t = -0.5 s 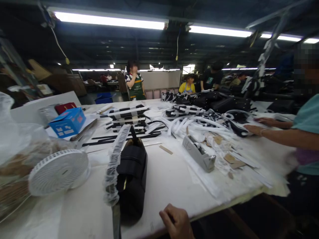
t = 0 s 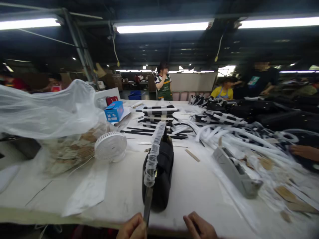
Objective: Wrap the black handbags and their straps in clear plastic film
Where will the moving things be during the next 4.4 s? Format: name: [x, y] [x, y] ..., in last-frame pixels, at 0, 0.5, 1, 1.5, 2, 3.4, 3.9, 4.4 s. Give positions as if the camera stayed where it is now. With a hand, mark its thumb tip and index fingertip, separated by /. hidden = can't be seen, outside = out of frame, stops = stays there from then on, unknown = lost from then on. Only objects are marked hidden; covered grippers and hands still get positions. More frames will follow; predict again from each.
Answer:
black handbag with strap: hidden [167, 176] [179, 176] [176, 195] [168, 190] [167, 193] stops

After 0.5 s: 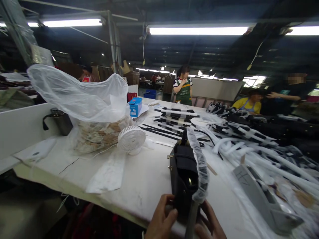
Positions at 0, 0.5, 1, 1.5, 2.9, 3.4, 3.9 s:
black handbag with strap: [184, 181] [197, 184] [196, 204] [189, 196] [183, 198] stops
left hand: [176, 209]/[176, 200] [193, 221]/[198, 208] [164, 182]/[161, 165] [167, 193]/[169, 178] [155, 195]/[169, 189] stops
right hand: [200, 217]/[202, 197] [207, 203]/[215, 202] [222, 212]/[215, 204] [209, 205]/[204, 184] [186, 191]/[181, 190] [187, 191]/[181, 195] [190, 191]/[182, 182]

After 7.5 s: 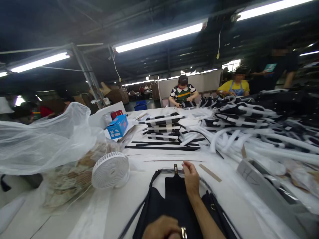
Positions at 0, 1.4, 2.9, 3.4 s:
black handbag with strap: [178, 216] [182, 222] [181, 220] [181, 219]
left hand: [175, 212]/[179, 214] [172, 169]/[173, 175] [173, 170]/[174, 175] [169, 168]/[173, 174]
right hand: [186, 166]/[186, 163] [178, 174]/[175, 173] [178, 173]/[178, 176] [178, 171]/[177, 174]

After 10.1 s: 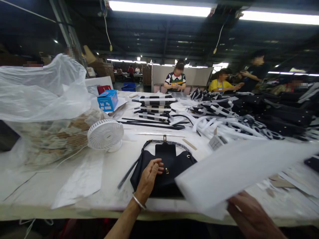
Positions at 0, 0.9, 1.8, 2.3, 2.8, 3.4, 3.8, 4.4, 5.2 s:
black handbag with strap: [165, 173] [159, 167] [164, 177] [167, 176] [169, 174] stops
translucent white protective sheet: [239, 169] [169, 170] [167, 163] [169, 163] [171, 165] [170, 167] stops
left hand: [158, 163]/[161, 161] [152, 165]/[148, 154] [137, 153]/[155, 153] [144, 168]/[139, 150] [141, 171]/[142, 153] [164, 188]/[169, 181] [166, 191]/[170, 184] [167, 189]/[171, 182] [168, 166]/[171, 168]
right hand: [227, 205]/[213, 198] [181, 186]/[166, 183] [170, 174]/[163, 168] [166, 189]/[165, 168] [173, 195]/[166, 174] [180, 197]/[169, 176] [175, 196]/[168, 178] [171, 203]/[170, 178] [175, 185]/[169, 174]

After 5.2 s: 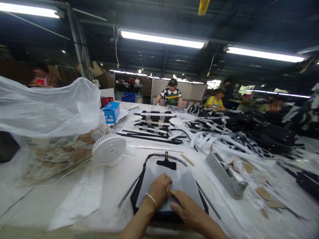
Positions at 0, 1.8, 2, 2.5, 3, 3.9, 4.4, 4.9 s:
translucent white protective sheet: [169, 186] [168, 190] [168, 188] [167, 186] [168, 189] [170, 193] stops
left hand: [168, 184]/[171, 186] [160, 172]/[160, 168] [163, 176]/[165, 177] [164, 176]/[164, 178] [157, 174]/[158, 174] [151, 173]/[156, 168] [165, 204]/[167, 206] [171, 225]/[175, 216]

